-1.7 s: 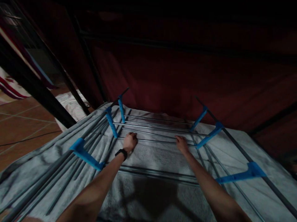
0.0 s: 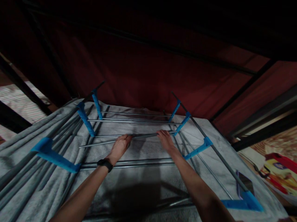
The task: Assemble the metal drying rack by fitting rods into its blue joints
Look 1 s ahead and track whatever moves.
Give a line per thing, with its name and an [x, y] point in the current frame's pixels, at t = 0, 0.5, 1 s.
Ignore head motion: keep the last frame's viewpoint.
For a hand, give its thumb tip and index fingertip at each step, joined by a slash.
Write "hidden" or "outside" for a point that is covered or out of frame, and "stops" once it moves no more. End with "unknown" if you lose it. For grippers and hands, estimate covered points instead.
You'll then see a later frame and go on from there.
left hand: [129, 141]/[132, 138] [130, 137]/[136, 134] [130, 136]/[136, 134]
right hand: [159, 135]/[155, 134] [160, 133]/[158, 131] [179, 134]/[180, 130]

